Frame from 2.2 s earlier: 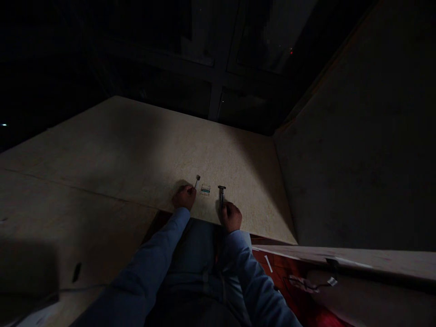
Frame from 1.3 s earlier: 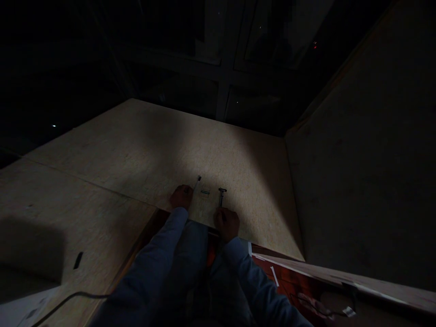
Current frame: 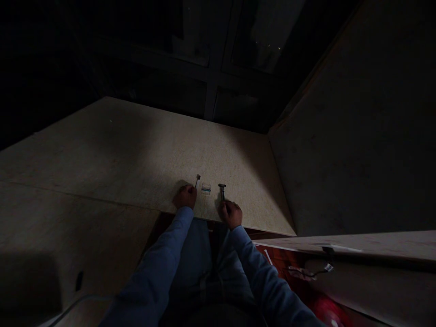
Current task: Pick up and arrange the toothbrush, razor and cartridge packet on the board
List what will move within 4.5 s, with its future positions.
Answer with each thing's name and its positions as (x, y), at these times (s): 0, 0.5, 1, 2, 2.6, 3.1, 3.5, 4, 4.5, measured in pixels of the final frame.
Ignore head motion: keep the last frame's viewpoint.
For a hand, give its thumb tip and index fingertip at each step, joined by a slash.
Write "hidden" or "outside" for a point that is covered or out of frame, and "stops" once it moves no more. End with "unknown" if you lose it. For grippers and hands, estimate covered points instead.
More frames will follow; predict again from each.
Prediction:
left hand: (192, 188)/(193, 189) (192, 188)/(192, 190) (192, 188)/(191, 190) (188, 191)/(189, 190) (189, 197)/(191, 197) (198, 193)/(199, 190) (207, 194)/(208, 184) (205, 196)/(208, 189) (207, 198)/(210, 191)
right hand: (223, 205)/(221, 204) (223, 205)/(220, 204) (223, 205)/(220, 204) (231, 204)/(225, 204) (261, 206)/(256, 205) (257, 207)/(252, 205) stops

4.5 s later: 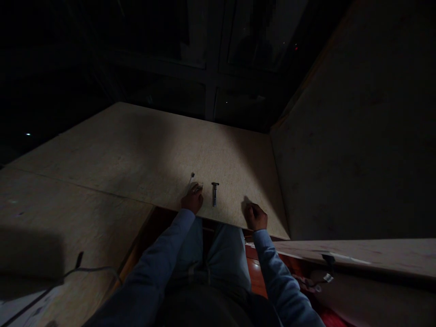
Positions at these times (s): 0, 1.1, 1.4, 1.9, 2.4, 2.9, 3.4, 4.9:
black and silver razor: (215, 193) (215, 193) (215, 193) (215, 193) (215, 193) (215, 193) (215, 193) (222, 198)
left hand: (201, 196)/(204, 189) (199, 199)/(204, 199) (199, 199)/(204, 199) (199, 199)/(204, 199) (199, 199)/(204, 200) (200, 198)/(204, 200) (200, 198)/(203, 200) (223, 205)/(222, 198)

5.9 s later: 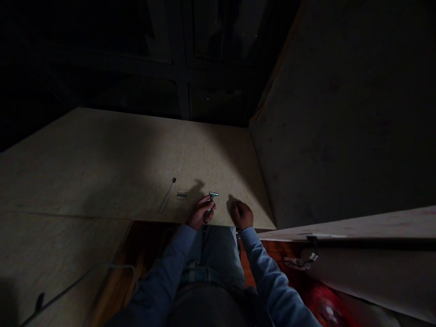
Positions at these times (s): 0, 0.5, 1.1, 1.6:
black and silver razor: (211, 203) (201, 206) (205, 211) (205, 213)
left hand: (215, 203)/(215, 198) (207, 206)/(208, 200) (207, 203)/(210, 208) (205, 208)/(209, 212)
right hand: (234, 206)/(232, 204) (234, 205)/(232, 204) (209, 207)/(210, 199) (210, 213)/(208, 202)

